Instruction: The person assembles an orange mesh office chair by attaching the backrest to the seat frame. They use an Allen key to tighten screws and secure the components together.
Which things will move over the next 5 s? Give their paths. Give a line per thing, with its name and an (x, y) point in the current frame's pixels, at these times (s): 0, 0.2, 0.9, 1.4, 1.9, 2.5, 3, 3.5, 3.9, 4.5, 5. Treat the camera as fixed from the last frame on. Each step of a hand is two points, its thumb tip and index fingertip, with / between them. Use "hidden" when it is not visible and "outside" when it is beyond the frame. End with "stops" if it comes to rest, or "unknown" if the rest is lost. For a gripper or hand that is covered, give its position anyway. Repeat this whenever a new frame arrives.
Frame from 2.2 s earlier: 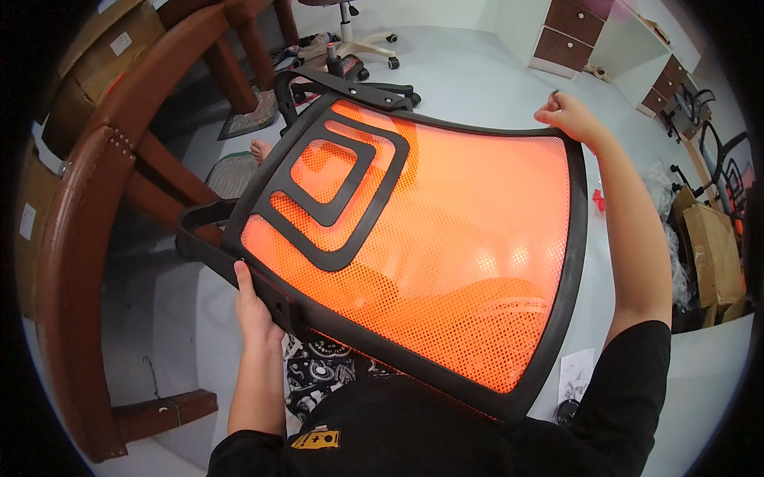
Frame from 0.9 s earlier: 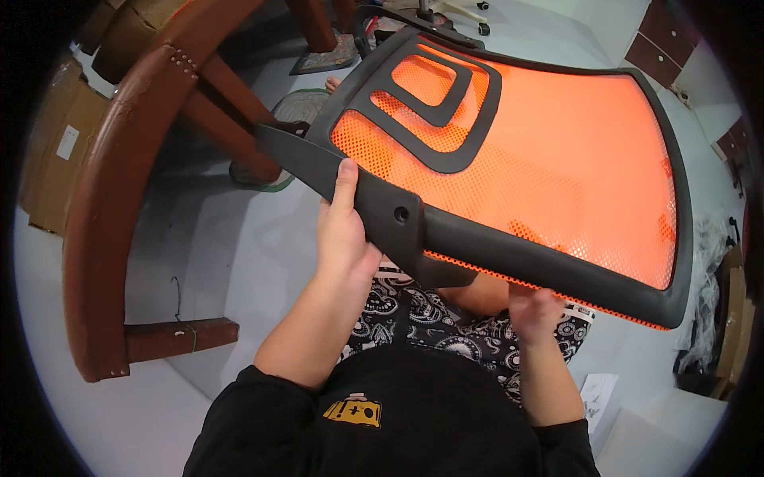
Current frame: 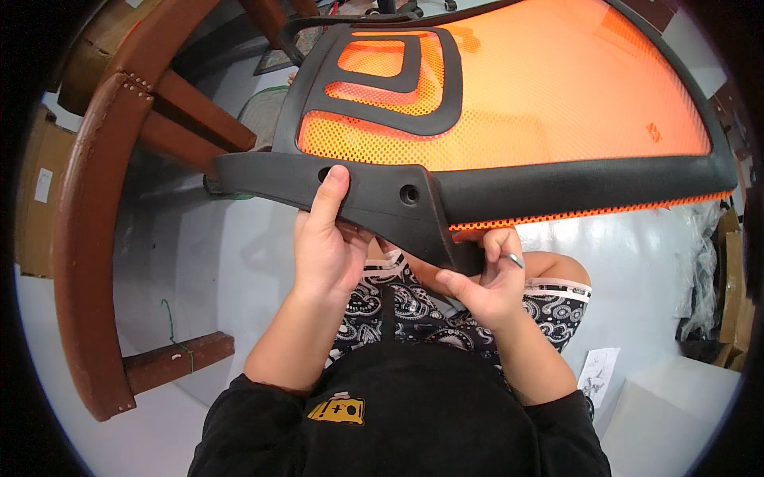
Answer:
orange mesh chair backrest: (501, 101) (491, 89) (495, 105) (499, 101) (518, 115) (516, 126) (517, 135) (522, 134) (525, 145) (522, 138) (519, 141)
black plastic armrest: (340, 193) (334, 199) (335, 218) (335, 214) (352, 224) (348, 225) (355, 227) (359, 239) (360, 235) (360, 242) (365, 226)
silver bolt: (516, 260) (510, 276) (509, 258) (508, 246) (527, 271) (532, 277) (531, 292) (524, 312) (517, 313) (532, 299) (522, 302)
left hand: (332, 169)/(357, 168) (324, 173)/(348, 170) (320, 197)/(347, 178) (321, 194)/(349, 177) (298, 210)/(347, 181) (284, 221)/(333, 180) (312, 221)/(352, 185) (308, 243)/(351, 197) (334, 242)/(365, 186) (358, 307)/(375, 215) (364, 257)/(362, 194)
right hand: (436, 279)/(483, 253) (427, 285)/(479, 262) (431, 245)/(436, 222) (422, 280)/(462, 253) (436, 295)/(492, 270) (436, 296)/(504, 268) (446, 303)/(510, 282) (445, 310)/(500, 309) (438, 309)/(492, 314) (448, 300)/(506, 302) (441, 301)/(500, 303)

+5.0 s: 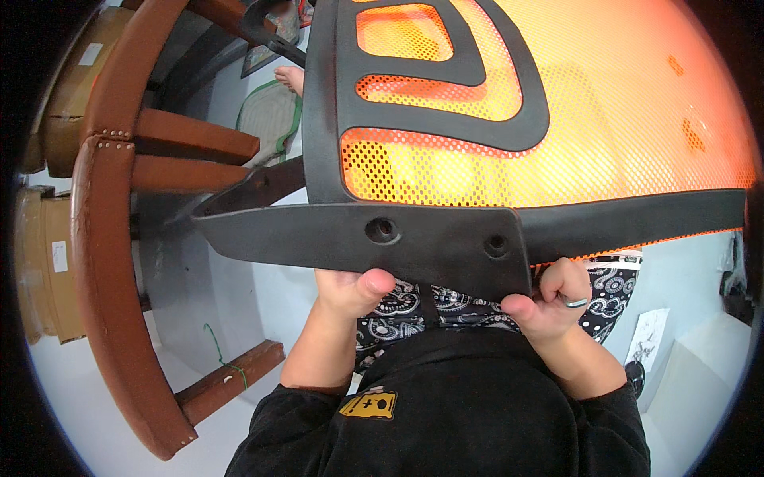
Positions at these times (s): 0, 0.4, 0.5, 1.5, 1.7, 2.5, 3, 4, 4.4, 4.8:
black plastic armrest: (380, 242) (369, 251) (366, 253) (362, 247) (356, 244) (362, 238) (354, 240) (361, 239) (371, 236) (354, 208)
silver bolt: (575, 303) (571, 306) (567, 307) (576, 300) (571, 297) (561, 299) (561, 301) (551, 301) (547, 301) (527, 299)
left hand: (381, 291)/(369, 200) (365, 302)/(367, 206) (358, 290)/(366, 204) (355, 286)/(373, 192) (348, 281)/(369, 193) (345, 268)/(365, 187) (329, 272)/(352, 187) (343, 264)/(367, 189) (353, 256)/(366, 187) (326, 220)/(343, 163)
right hand: (482, 312)/(550, 301) (474, 318)/(545, 304) (469, 325)/(540, 304) (472, 314)/(548, 297) (470, 313)/(545, 295) (463, 318)/(535, 296) (461, 318)/(535, 295) (458, 315)/(522, 294) (457, 314)/(516, 293) (448, 293)/(518, 293)

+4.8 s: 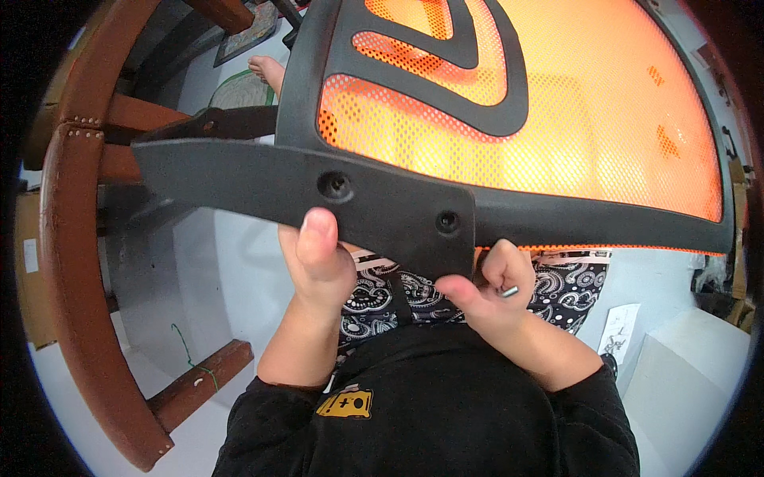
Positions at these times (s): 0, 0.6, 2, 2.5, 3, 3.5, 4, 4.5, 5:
orange mesh chair backrest: (537, 101) (542, 88) (515, 140) (504, 129) (508, 132) (504, 129) (508, 131) (505, 123) (502, 122)
black plastic armrest: (332, 198) (303, 144) (314, 197) (308, 202) (311, 204) (309, 201) (308, 201) (305, 203) (313, 199)
silver bolt: (509, 291) (483, 261) (471, 280) (472, 279) (474, 279) stops
left hand: (303, 209)/(320, 151) (292, 146)/(308, 111) (307, 209)/(305, 160) (332, 217)/(315, 167) (338, 216)/(318, 169) (340, 212)/(315, 175) (340, 212)/(311, 166) (329, 211)/(316, 165) (342, 210)/(318, 160)
right hand: (428, 287)/(498, 286) (400, 254)/(471, 256) (401, 280)/(461, 278) (403, 275)/(459, 278) (405, 278)/(465, 279) (407, 278)/(468, 280) (407, 273)/(467, 278) stops

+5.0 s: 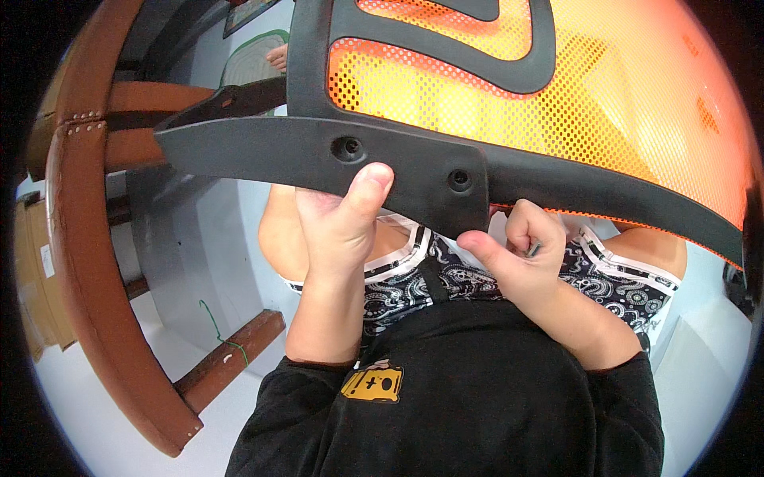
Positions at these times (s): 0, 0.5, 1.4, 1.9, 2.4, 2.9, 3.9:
orange mesh chair backrest: (561, 72) (564, 75) (562, 56) (565, 42) (565, 46) (580, 62) (577, 71)
black plastic armrest: (343, 160) (341, 156) (358, 151) (367, 148) (363, 149) (361, 154) (361, 157)
left hand: (378, 170)/(348, 116) (379, 166)/(353, 119) (398, 163)/(369, 111) (407, 165)/(386, 130) (397, 161)/(381, 133) (390, 165)/(358, 116) (397, 162)/(364, 115)

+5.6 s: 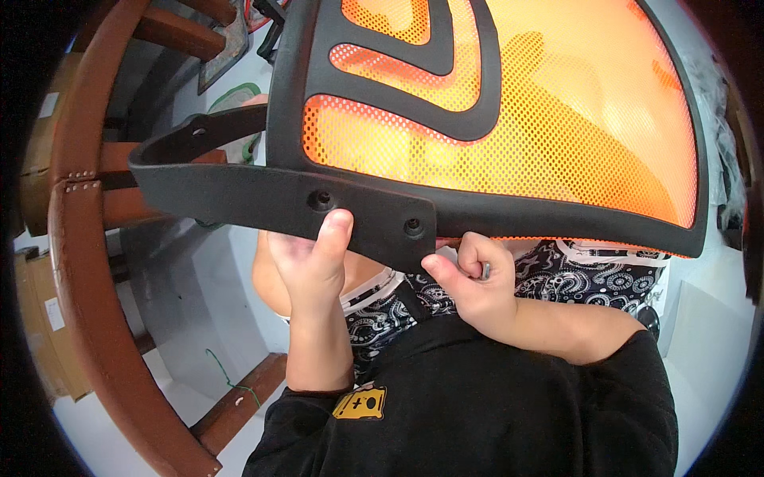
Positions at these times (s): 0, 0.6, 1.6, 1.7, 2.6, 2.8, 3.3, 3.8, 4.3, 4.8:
orange mesh chair backrest: (507, 101) (517, 96) (518, 97) (517, 95) (496, 107) (489, 107) (481, 107) (525, 133) (509, 132) (506, 127)
black plastic armrest: (310, 206) (312, 192) (305, 185) (304, 187) (252, 182) (245, 185) (237, 198) (312, 195) (315, 198) (322, 194)
silver bolt: (485, 271) (484, 261) (497, 268) (526, 288) hidden hidden hidden hidden hidden (502, 237)
silver bolt: hidden hidden hidden hidden hidden hidden (646, 298) (708, 278) (681, 145) (449, 239)
left hand: (338, 214)/(311, 170) (342, 198)/(315, 151) (333, 194)/(308, 149) (333, 193)/(305, 150) (268, 184)/(271, 161) (257, 191)/(261, 169) (263, 198)/(263, 176) (347, 210)/(328, 171) (354, 209)/(325, 166) (357, 207)/(334, 163)
right hand: (426, 261)/(478, 279) (425, 251)/(473, 270) (444, 268)/(491, 279) (473, 294)/(521, 297) (665, 300)/(664, 298) (653, 302)/(655, 302) (643, 305)/(648, 302) (708, 275)/(705, 271) (698, 171)/(684, 145) (464, 253)/(455, 233)

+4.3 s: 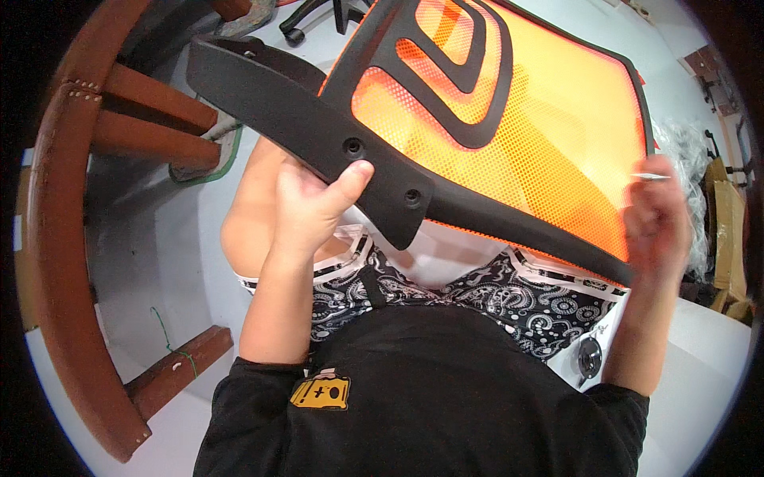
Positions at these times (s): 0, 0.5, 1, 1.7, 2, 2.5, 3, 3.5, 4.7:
black plastic armrest: (334, 147) (340, 145) (335, 143) (315, 146) (321, 148) (331, 146) (333, 146) (334, 144) (339, 142)
silver bolt: hidden (496, 216) (490, 217) (486, 215) (492, 212) (499, 207) (497, 209) hidden (489, 162)
silver bolt: (651, 176) (448, 211) (444, 214) (442, 211) (448, 209) (456, 201) (443, 201) (422, 198) (418, 197)
left hand: (371, 164)/(350, 121) (374, 163)/(357, 123) (366, 160)/(352, 128) (338, 158)/(322, 120) (354, 162)/(335, 122) (369, 166)/(353, 130) (372, 166)/(353, 131) (373, 163)/(358, 129) (379, 167)/(365, 134)
right hand: (662, 198)/(653, 177) (459, 226)/(456, 206) (453, 224)/(454, 206) (448, 220)/(452, 206) (458, 220)/(458, 204) (463, 212)/(459, 194) (455, 213)/(452, 193) (434, 211)/(428, 189) (482, 167)/(483, 140)

